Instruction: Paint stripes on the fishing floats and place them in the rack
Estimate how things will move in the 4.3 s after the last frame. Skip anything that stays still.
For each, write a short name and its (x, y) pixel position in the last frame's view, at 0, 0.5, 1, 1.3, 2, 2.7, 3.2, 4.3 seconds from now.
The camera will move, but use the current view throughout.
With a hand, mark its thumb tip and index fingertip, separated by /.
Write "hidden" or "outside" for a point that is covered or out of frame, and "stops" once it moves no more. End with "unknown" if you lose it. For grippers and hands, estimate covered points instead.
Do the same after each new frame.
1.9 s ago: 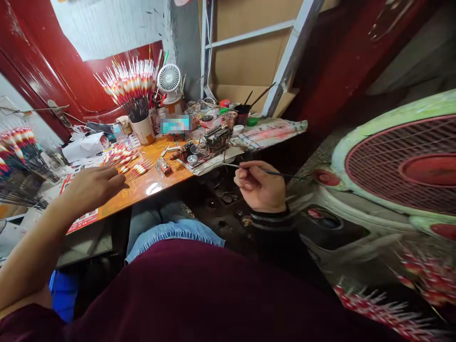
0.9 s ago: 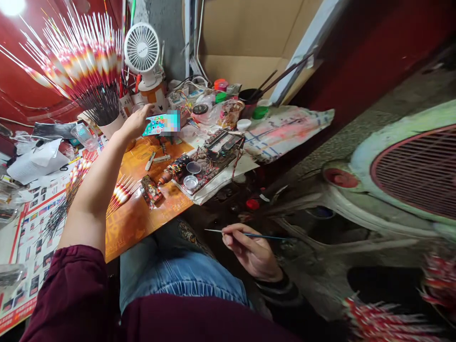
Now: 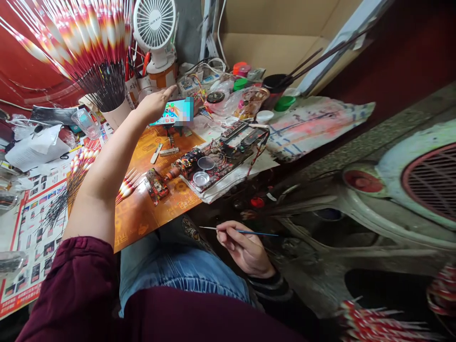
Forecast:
thin blue paintbrush: (241, 232) (235, 234) (186, 232) (179, 229) (183, 232) (184, 234) (182, 228) (174, 220)
red and white fishing float: hidden hidden hidden hidden (128, 212) (128, 203) (133, 200) (135, 200)
left hand: (163, 107)/(174, 87) (125, 178)/(130, 177) (110, 212)/(110, 212) (110, 213)/(110, 213) (114, 217)/(111, 217) (107, 224)/(108, 222) (114, 216)/(115, 214) (122, 211)/(122, 213)
right hand: (227, 228)/(219, 229) (220, 229)/(212, 228) (168, 227)/(159, 226) (162, 221)/(152, 219) (167, 222)/(159, 220) (170, 225)/(160, 221) (170, 219)/(160, 214) (167, 214)/(157, 209)

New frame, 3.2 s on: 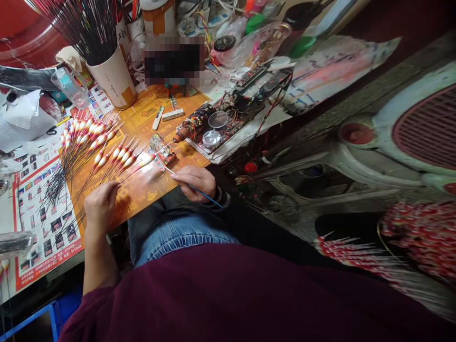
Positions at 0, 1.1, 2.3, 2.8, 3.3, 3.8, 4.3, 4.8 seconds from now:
thin blue paintbrush: (194, 188) (182, 184) (183, 185) (167, 206) stops
red and white fishing float: (137, 169) (138, 171) (139, 171) (145, 171) stops
left hand: (119, 187)/(120, 186) (126, 183)/(125, 185) (127, 183)/(127, 185) (130, 184)/(129, 186) stops
right hand: (179, 182)/(170, 177) (174, 179)/(164, 175) (175, 180)/(164, 173) (157, 198)/(147, 196) stops

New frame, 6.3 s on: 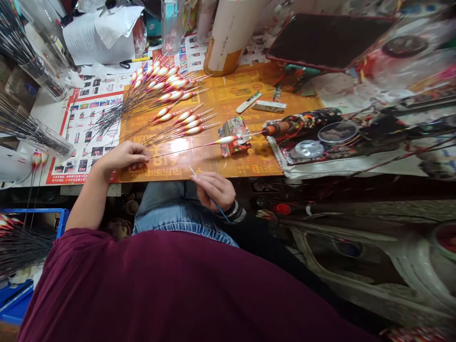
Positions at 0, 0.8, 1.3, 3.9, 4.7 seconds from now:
thin blue paintbrush: (209, 195) (139, 202) (136, 199) (156, 212) (214, 207)
red and white fishing float: (203, 145) (191, 158) (189, 158) hidden hidden
left hand: (149, 160)/(146, 164) (140, 173)/(138, 172) (141, 174)/(138, 172) unknown
right hand: (198, 186)/(192, 179) (134, 199)/(121, 194) (133, 196)/(120, 192) (147, 204)/(133, 204) (197, 192)/(187, 186)

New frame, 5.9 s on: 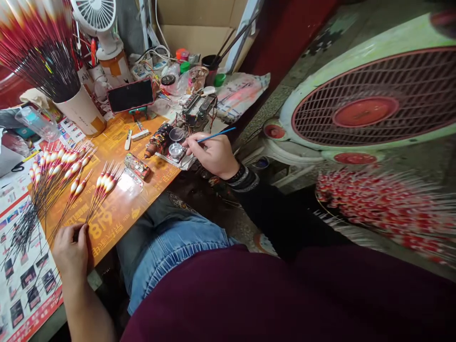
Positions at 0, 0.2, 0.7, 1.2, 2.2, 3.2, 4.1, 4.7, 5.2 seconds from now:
thin blue paintbrush: (209, 138) (202, 139) (201, 141) (214, 137) (221, 148) (166, 200) (170, 199) (171, 198) (173, 196)
right hand: (187, 140)/(184, 148) (184, 142)/(183, 151) (183, 145)/(182, 153) (192, 140)/(187, 147) (199, 149)/(192, 152) (153, 198)/(143, 197) (157, 197)/(148, 196) stops

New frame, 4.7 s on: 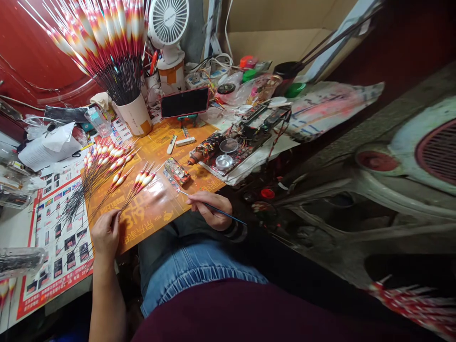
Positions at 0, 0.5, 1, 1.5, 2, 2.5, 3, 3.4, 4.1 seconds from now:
thin blue paintbrush: (212, 207) (216, 205) (216, 206) (212, 209) (188, 224) (184, 225) stops
red and white fishing float: hidden hidden (149, 192) (151, 193) (160, 190) (163, 191) stops
left hand: (119, 214)/(121, 212) (122, 211)/(123, 209) (129, 210)/(130, 208) (135, 208)/(135, 208) (149, 199)/(149, 201) (151, 202)/(150, 205) stops
right hand: (196, 203)/(188, 199) (198, 201)/(190, 197) (200, 201)/(192, 197) (197, 205)/(188, 199) (178, 217)/(170, 212) (175, 218)/(166, 215) stops

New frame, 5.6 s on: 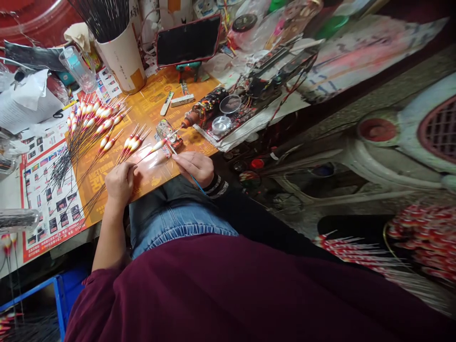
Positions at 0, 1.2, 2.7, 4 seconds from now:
thin blue paintbrush: (187, 171) (171, 203) (116, 235) (141, 236)
red and white fishing float: (146, 156) (145, 164) (140, 180) (145, 175)
left hand: (135, 166)/(135, 169) (107, 199)/(108, 201) (107, 214)/(105, 215) (101, 218)/(105, 213)
right hand: (179, 165)/(173, 157) (162, 196)/(152, 194) (115, 237)/(99, 240) (135, 234)/(118, 239)

